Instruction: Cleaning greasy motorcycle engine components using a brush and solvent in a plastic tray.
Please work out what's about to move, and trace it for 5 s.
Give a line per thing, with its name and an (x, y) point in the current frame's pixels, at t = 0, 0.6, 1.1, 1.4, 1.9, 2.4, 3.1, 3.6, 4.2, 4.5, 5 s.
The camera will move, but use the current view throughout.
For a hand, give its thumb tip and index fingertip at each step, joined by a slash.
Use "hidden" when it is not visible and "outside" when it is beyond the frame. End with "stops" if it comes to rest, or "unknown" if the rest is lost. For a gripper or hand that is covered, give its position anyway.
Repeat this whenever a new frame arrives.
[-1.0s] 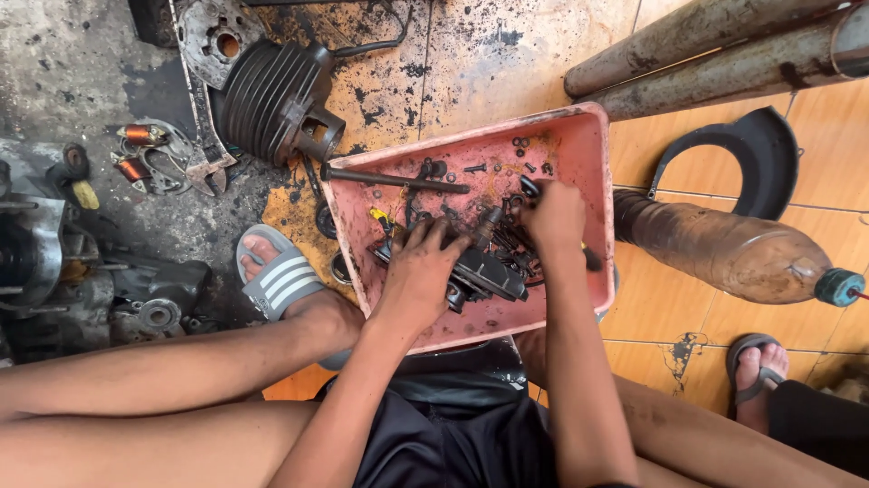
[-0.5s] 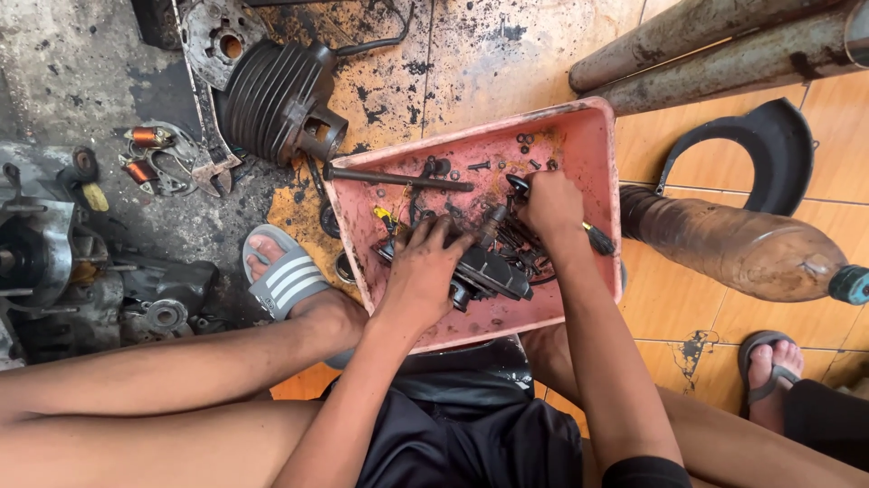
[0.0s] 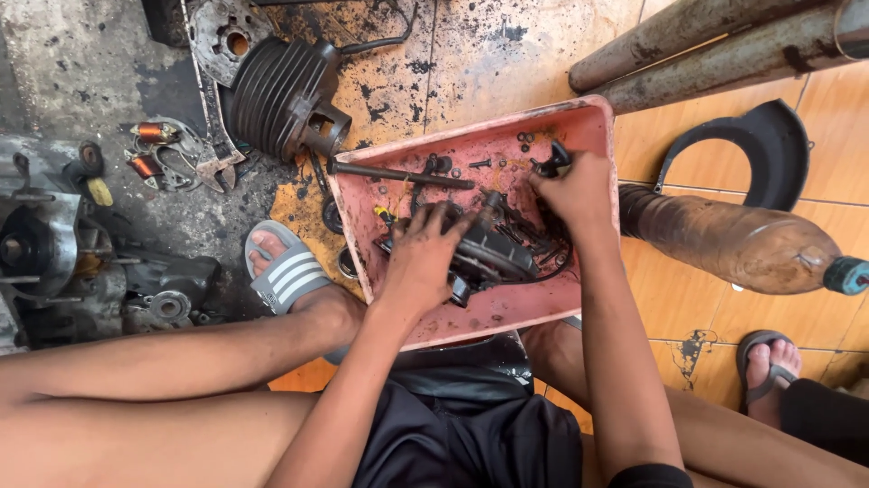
wooden-handled paintbrush: hidden hidden (509, 278) (568, 368) (529, 365) (537, 349) (553, 273) (535, 287) (530, 304) (517, 316) (516, 308)
small greasy metal fitting: (551, 161) (537, 172) (468, 269) (460, 272) (427, 276) (423, 267) (429, 256) (417, 258) (402, 269) stops
round black engine plate: (489, 249) (479, 235) (454, 257) stops
left hand: (440, 289)/(469, 220) (466, 261)/(463, 190) (432, 265)/(435, 249) (439, 283)/(421, 257) (416, 289)/(403, 259) (413, 291)/(368, 259) (398, 268)/(389, 253) (394, 274)/(385, 256) (404, 281)/(395, 242) (408, 282)/(396, 258) (405, 292)/(398, 254)
right hand: (533, 175)/(550, 168) (507, 203)/(511, 185) (465, 302)/(454, 267) (566, 364)/(534, 316) (508, 378)/(541, 358) (535, 343)/(573, 364) (577, 268)/(608, 287) (560, 279)/(590, 298) (560, 304)/(596, 317) (521, 327)/(566, 335) (528, 312)/(568, 319)

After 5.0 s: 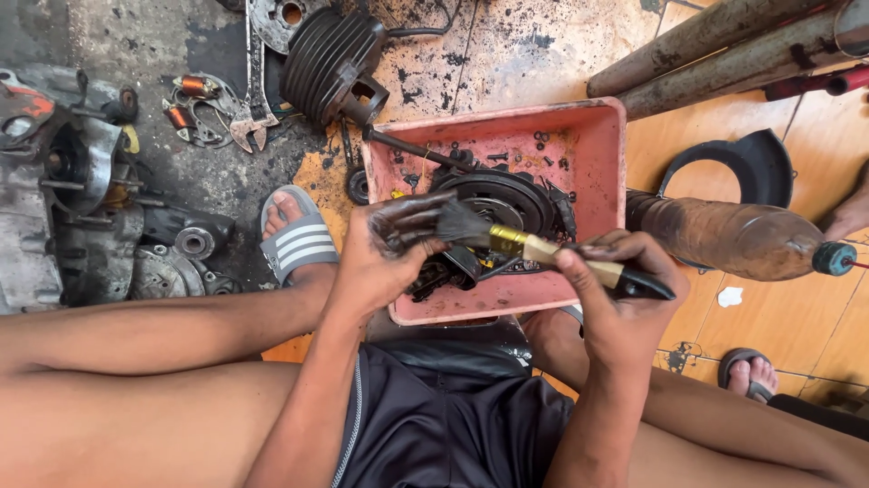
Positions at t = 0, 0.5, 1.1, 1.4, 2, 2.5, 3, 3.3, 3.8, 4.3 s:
wooden-handled paintbrush: (551, 253) (570, 264) (555, 275) (568, 263) (575, 264) (581, 267) (574, 268) (577, 271) (623, 288) (610, 296)
small greasy metal fitting: (443, 221) (447, 213) (446, 214) (448, 209) (441, 218) (457, 240) (458, 245) (457, 246) (464, 239) (463, 246)
left hand: (439, 243)/(437, 207) (445, 223)/(430, 175) (443, 225)/(428, 202) (443, 221)/(446, 195) (451, 229)/(454, 186) (465, 259)/(459, 218) (468, 258)/(450, 225) (468, 251)/(454, 226) (478, 254)/(467, 226) (450, 260)/(464, 225)
right hand: (563, 256)/(598, 266) (569, 264)/(601, 276) (560, 283)/(601, 291) (570, 270)/(607, 282) (586, 276)/(625, 291) (592, 266)/(625, 290) (585, 258)/(617, 287) (580, 265)/(616, 290) (650, 302)/(692, 320) (641, 314)/(682, 325)

